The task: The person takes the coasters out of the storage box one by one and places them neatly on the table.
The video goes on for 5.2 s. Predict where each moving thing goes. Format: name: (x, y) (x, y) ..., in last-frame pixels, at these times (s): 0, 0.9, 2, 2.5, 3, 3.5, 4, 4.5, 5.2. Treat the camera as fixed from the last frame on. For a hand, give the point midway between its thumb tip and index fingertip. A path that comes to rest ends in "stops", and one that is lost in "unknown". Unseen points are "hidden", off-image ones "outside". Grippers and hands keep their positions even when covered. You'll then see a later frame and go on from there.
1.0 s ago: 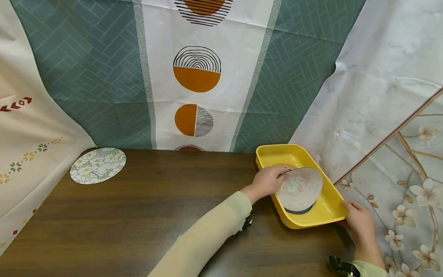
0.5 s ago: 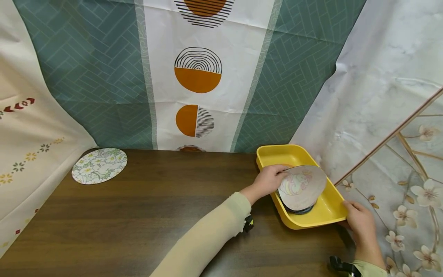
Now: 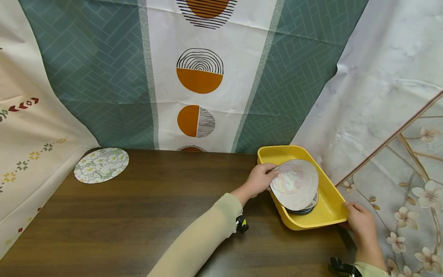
pale pink unicorn coaster: (295, 184) (269, 177) (238, 168) (220, 165) (204, 164) (190, 164) (177, 162) (164, 161) (154, 164)
left hand: (279, 170) (254, 167) (221, 161) (204, 160) (187, 159) (173, 159) (159, 159) (147, 158) (135, 159)

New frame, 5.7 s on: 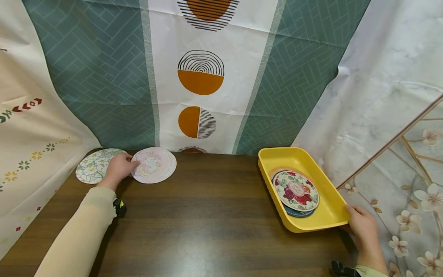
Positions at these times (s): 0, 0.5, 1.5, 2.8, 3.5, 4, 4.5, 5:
left hand: (132, 162) (131, 165) (129, 168) (129, 170) (149, 158) (164, 155) (179, 155) (191, 156)

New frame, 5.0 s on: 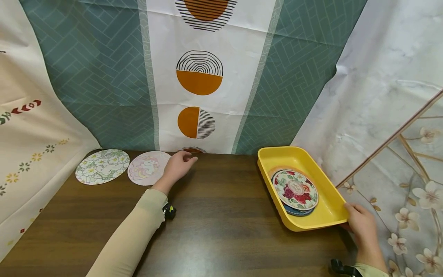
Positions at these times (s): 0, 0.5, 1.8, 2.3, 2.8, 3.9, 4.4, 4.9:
left hand: (191, 156) (203, 157) (233, 160) (245, 163) (256, 165) (278, 174) (284, 179) (284, 181)

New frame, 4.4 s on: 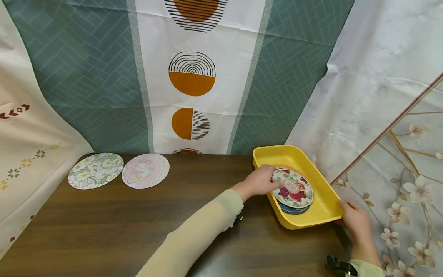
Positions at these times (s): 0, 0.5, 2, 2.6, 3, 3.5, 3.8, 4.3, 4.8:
left hand: (278, 178) (279, 180) (276, 188) (274, 190) (274, 185) (278, 179) (278, 183) stops

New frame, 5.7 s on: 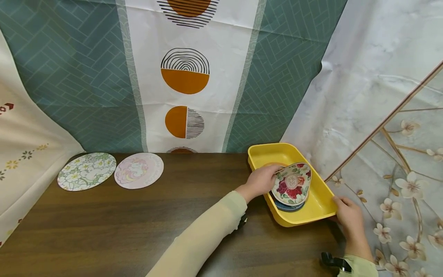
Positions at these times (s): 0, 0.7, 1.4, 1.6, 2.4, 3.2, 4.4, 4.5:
red rose patterned coaster: (291, 184) (286, 176) (266, 169) (260, 166) (238, 164) (220, 164) (198, 168) (196, 169)
left hand: (280, 172) (268, 168) (248, 164) (241, 162) (219, 162) (201, 162) (179, 164) (176, 164)

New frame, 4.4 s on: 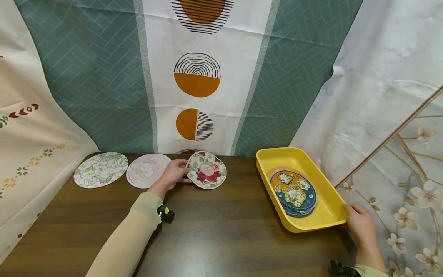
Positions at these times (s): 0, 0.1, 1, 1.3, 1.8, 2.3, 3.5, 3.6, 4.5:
red rose patterned coaster: (206, 170) (205, 171) (198, 172) stops
left hand: (188, 166) (185, 166) (178, 167) (176, 168) (174, 169) (173, 171) (173, 172) (173, 172) (193, 163)

